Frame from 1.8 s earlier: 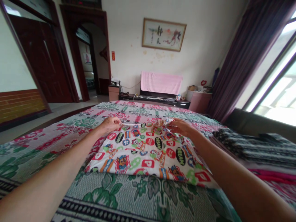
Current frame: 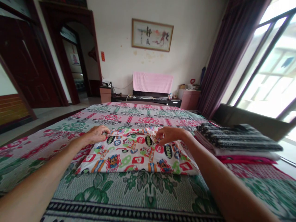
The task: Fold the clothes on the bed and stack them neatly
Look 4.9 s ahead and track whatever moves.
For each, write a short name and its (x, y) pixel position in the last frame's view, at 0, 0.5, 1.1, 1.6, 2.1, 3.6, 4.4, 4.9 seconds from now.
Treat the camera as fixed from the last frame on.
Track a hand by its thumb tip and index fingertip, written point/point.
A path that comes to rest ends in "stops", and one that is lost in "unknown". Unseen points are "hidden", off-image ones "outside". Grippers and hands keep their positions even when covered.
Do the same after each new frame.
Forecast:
left hand: (105, 136)/(109, 136) (100, 129)/(106, 128) (107, 131)/(104, 134) (105, 135)/(108, 135) (111, 128)/(111, 128) (156, 146)/(157, 150) (159, 152)/(160, 152) (165, 154)/(169, 156)
right hand: (160, 145)/(158, 141) (157, 142)/(158, 145) (161, 139)/(157, 140) (148, 139)/(147, 139) (161, 122)/(159, 124) (172, 134)/(170, 134) stops

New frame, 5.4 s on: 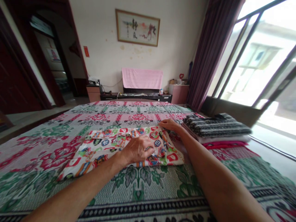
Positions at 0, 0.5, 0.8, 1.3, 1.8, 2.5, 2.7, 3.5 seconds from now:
white T-shirt with colorful cartoon print: (124, 147) (124, 147) (123, 148) (122, 150) (123, 149) (123, 149) (126, 148) (132, 148)
left hand: (153, 149)/(155, 152) (153, 152)/(156, 151) (153, 152)/(156, 150) (154, 149)/(158, 149) (157, 153)/(158, 151) (157, 154)/(159, 150) (157, 154)/(159, 150) (121, 135)/(118, 139)
right hand: (159, 124)/(161, 128) (158, 127)/(159, 128) (160, 127)/(159, 127) (164, 137)/(170, 141) (171, 153)/(177, 150) (170, 145)/(174, 146) (168, 138)/(168, 141) (155, 137)/(154, 138)

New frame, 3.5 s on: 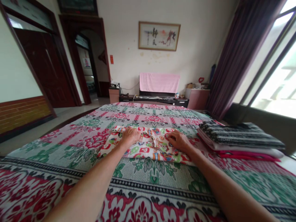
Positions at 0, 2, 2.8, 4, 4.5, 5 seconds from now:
white T-shirt with colorful cartoon print: (149, 144) (153, 142) (158, 145) (157, 145) (146, 144) (157, 143)
left hand: (140, 132)/(137, 135) (110, 143)/(108, 142) (148, 143)/(147, 146) (139, 146)/(127, 150) (127, 141)/(122, 142) (152, 131)/(151, 134)
right hand: (170, 137)/(168, 139) (114, 129)/(116, 129) (149, 131)/(151, 133) (141, 128)/(138, 129) (128, 125)/(130, 126) (153, 117)/(153, 119)

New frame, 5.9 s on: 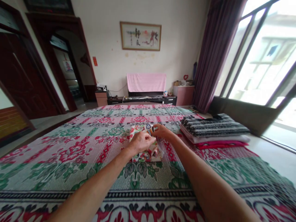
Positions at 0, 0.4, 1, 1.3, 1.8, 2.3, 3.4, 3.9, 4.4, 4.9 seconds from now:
white T-shirt with colorful cartoon print: (146, 144) (144, 144) (144, 143) (142, 143) (144, 143) (143, 142) (142, 146) (143, 150) (143, 146) (143, 147)
left hand: (152, 138)/(150, 145) (143, 142)/(140, 135) (142, 142)/(141, 134) (142, 143)/(141, 135) (142, 144)/(142, 140) (154, 156)/(154, 156) (124, 133)/(122, 134) (127, 134)/(126, 138) (125, 137)/(128, 135) (126, 137)/(126, 135)
right hand: (152, 134)/(151, 129) (154, 135)/(152, 129) (148, 145)/(147, 136) (151, 154)/(149, 140) (159, 141)/(156, 141) (162, 142)/(156, 140) (161, 129)/(160, 134) (160, 135)/(157, 135) (160, 135)/(160, 131) (163, 135)/(160, 135)

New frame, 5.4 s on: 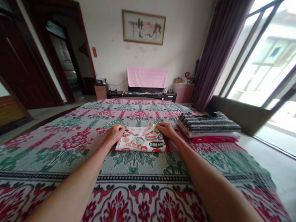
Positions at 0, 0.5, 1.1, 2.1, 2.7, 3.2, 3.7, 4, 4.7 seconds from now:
left hand: (124, 129)/(125, 131) (122, 127)/(123, 128) (124, 131)/(124, 129) (124, 129)/(124, 130) (124, 127)/(124, 130) (124, 131)/(121, 135) (124, 131)/(122, 133) (127, 130)/(127, 124) (126, 129)/(125, 129)
right hand: (158, 126)/(156, 128) (160, 124)/(158, 124) (156, 131)/(154, 131) (128, 148)/(124, 147) (126, 151)/(119, 150) (127, 147)/(122, 145) (127, 146)/(122, 146) (137, 134)/(132, 133) (138, 137)/(135, 133)

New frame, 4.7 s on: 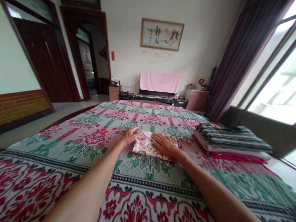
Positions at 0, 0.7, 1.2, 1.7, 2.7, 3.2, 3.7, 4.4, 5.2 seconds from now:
white T-shirt with colorful cartoon print: (155, 145) (155, 145) (156, 145) (154, 144) (154, 143) (201, 129) (214, 131) (233, 134) (233, 134)
left hand: (141, 132)/(140, 132) (141, 138)/(136, 142) (141, 139)/(138, 142) (140, 137)/(136, 139) (140, 135)/(137, 132) (189, 124)/(189, 122) unknown
right hand: (154, 142)/(150, 137) (178, 144)/(181, 148) (173, 144)/(175, 148) (174, 141)/(174, 144) (172, 142)/(171, 137) (227, 127)/(223, 119) (260, 126)/(258, 120) (168, 141)/(163, 140) (168, 140)/(164, 139)

